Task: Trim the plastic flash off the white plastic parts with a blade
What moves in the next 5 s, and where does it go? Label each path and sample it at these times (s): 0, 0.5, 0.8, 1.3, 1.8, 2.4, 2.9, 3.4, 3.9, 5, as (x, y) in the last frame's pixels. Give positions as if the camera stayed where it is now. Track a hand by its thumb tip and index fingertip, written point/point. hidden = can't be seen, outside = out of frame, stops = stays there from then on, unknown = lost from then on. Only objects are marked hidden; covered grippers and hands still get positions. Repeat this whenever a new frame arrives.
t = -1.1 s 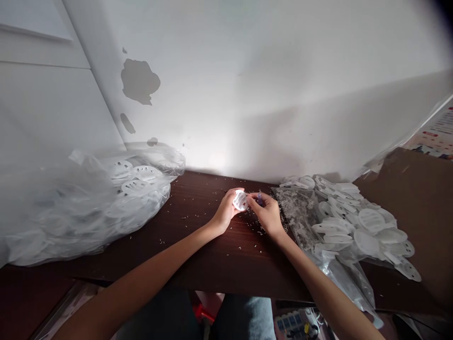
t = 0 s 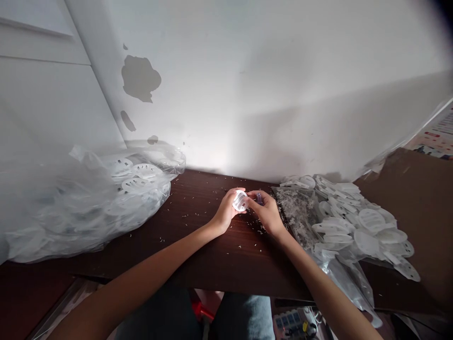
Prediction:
white oval slotted plastic part: (240, 201) (241, 203) (244, 196) (246, 197) (248, 197) (247, 197) stops
small blade with purple grip: (259, 196) (257, 199) (260, 196) (260, 205) (263, 198) (259, 200) (258, 202) (261, 203) (261, 202) (264, 205)
left hand: (239, 191)/(243, 190) (238, 190)/(242, 188) (233, 184)/(248, 191) (238, 188)/(251, 195) (242, 191)/(251, 196) (248, 196)/(248, 198) (247, 198)/(244, 201) (248, 199)/(244, 200) (249, 198)/(244, 199) (238, 183)/(250, 194)

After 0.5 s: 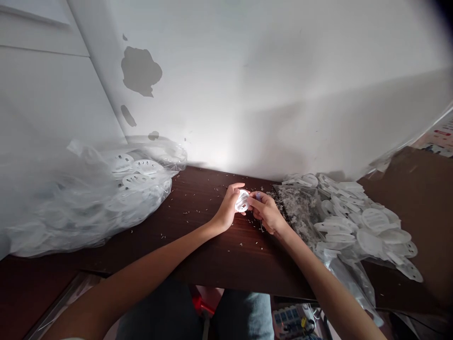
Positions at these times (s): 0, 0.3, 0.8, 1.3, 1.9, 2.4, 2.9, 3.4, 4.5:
white oval slotted plastic part: (242, 200) (245, 194) (248, 195) (250, 195) (248, 194) stops
small blade with purple grip: (258, 196) (262, 194) (261, 202) (265, 195) (261, 198) (260, 200) (263, 200) (262, 200) (266, 203)
left hand: (240, 188)/(243, 185) (234, 182)/(249, 189) (240, 185)/(253, 193) (244, 188)/(253, 193) (249, 194)/(249, 196) (249, 196)/(245, 199) (250, 197)/(245, 198) (250, 196)/(246, 197) (240, 181)/(251, 192)
right hand: (248, 197)/(250, 200) (252, 195)/(252, 197) (254, 193)/(255, 198) (255, 192)/(255, 197) (250, 197)/(252, 196) (248, 198)/(250, 200) (249, 197)/(251, 198) (250, 196)/(253, 198) (257, 198)/(254, 196)

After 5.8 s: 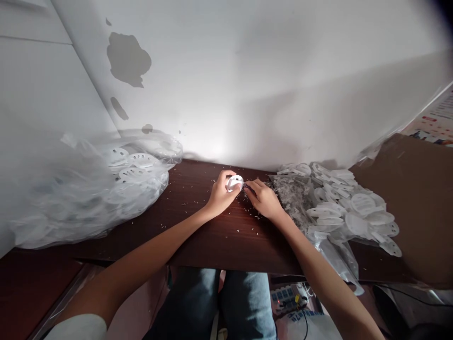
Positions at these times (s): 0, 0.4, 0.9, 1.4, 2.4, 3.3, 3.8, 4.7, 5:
small blade with purple grip: (248, 188) (247, 191) (245, 188) (248, 191) (244, 185) (277, 170) (273, 172) (267, 176) (258, 192)
left hand: (240, 186)/(235, 176) (239, 187)/(236, 180) (239, 187)/(235, 177) (239, 188)/(234, 178) (241, 186)/(235, 179) (235, 181)/(225, 174) (239, 185)/(233, 176) (243, 190)/(242, 175) (244, 193)/(243, 176)
right hand: (247, 189)/(243, 186) (245, 191)/(243, 191) (243, 190)/(244, 192) (244, 190)/(244, 191) (245, 188)/(243, 190) (279, 168)/(271, 168) (273, 170)/(274, 184) (260, 178)/(266, 181) (254, 195)/(250, 195)

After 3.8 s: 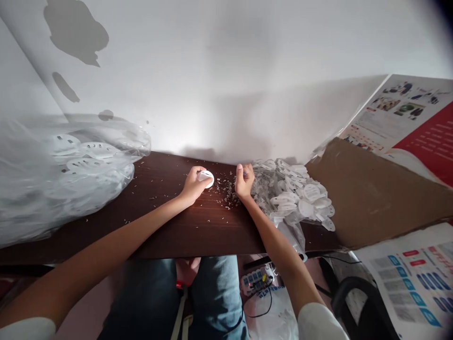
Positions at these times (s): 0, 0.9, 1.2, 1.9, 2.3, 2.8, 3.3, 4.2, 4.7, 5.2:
white oval slotted plastic part: (206, 178) (209, 177) (210, 179) (212, 181) (217, 185) (219, 185) (219, 186) (219, 189) (224, 196) (223, 197)
small blade with purple grip: (242, 168) (237, 171) (229, 187) (237, 174) (235, 176) (232, 178) (229, 178) (245, 173) (252, 178) (251, 182)
left hand: (211, 180)/(206, 172) (215, 185)/(214, 170) (215, 188)/(215, 171) (205, 172)/(212, 178) (212, 177)/(219, 181) (213, 180)/(221, 182) (214, 178)/(220, 183) (214, 175)/(221, 186) (223, 182)/(228, 197) (223, 181)/(227, 197)
right hand: (242, 165)/(243, 179) (230, 173)/(236, 176) (225, 190)/(222, 189) (225, 172)/(224, 169) (221, 175)/(222, 173) (220, 178)/(220, 177) (218, 180)/(218, 177) (245, 166)/(245, 175) (256, 166)/(250, 187) (257, 169)/(249, 188)

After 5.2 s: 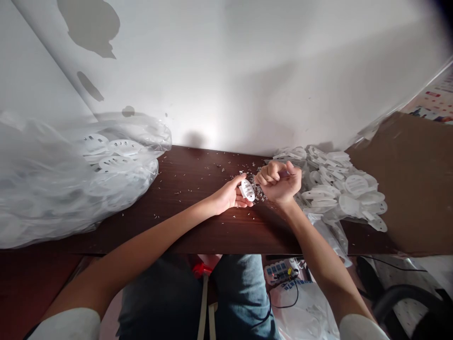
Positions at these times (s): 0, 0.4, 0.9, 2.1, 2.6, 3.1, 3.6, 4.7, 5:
white oval slotted plastic part: (247, 190) (247, 191) (247, 192) (238, 177) (238, 173) (232, 172) (226, 167) stops
small blade with purple grip: (283, 174) (281, 172) (280, 173) (257, 171) (258, 170) (257, 173) (244, 174) (236, 175) (242, 173)
left hand: (247, 173)/(252, 190) (248, 173)/(252, 189) (249, 174)/(252, 189) (236, 159)/(241, 172) (238, 170)/(236, 172) (229, 158)/(238, 168) (234, 168)/(228, 161) stops
right hand: (294, 159)/(280, 180) (292, 159)/(278, 182) (288, 163)/(277, 183) (243, 169)/(242, 170) (243, 168)/(243, 169) (245, 170)/(242, 169) (240, 176)/(239, 171) (236, 175)/(235, 178) (237, 175)/(236, 178)

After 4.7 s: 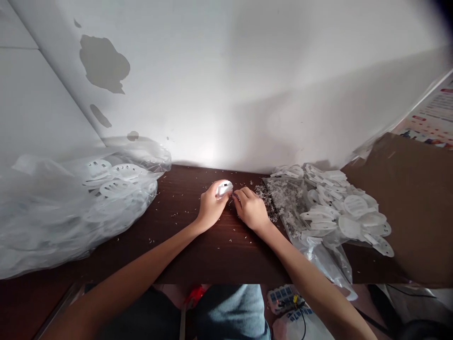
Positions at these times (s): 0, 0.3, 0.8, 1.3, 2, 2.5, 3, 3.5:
small blade with purple grip: (235, 195) (240, 194) (249, 192) (249, 188) (241, 193) (241, 196) (239, 197) (252, 188)
right hand: (234, 196)/(234, 198) (235, 196)/(235, 199) (244, 188)/(243, 186) (246, 187)/(245, 184) (239, 195)/(238, 194) (238, 196)/(238, 196) (239, 197)/(238, 197) (248, 186)/(246, 183)

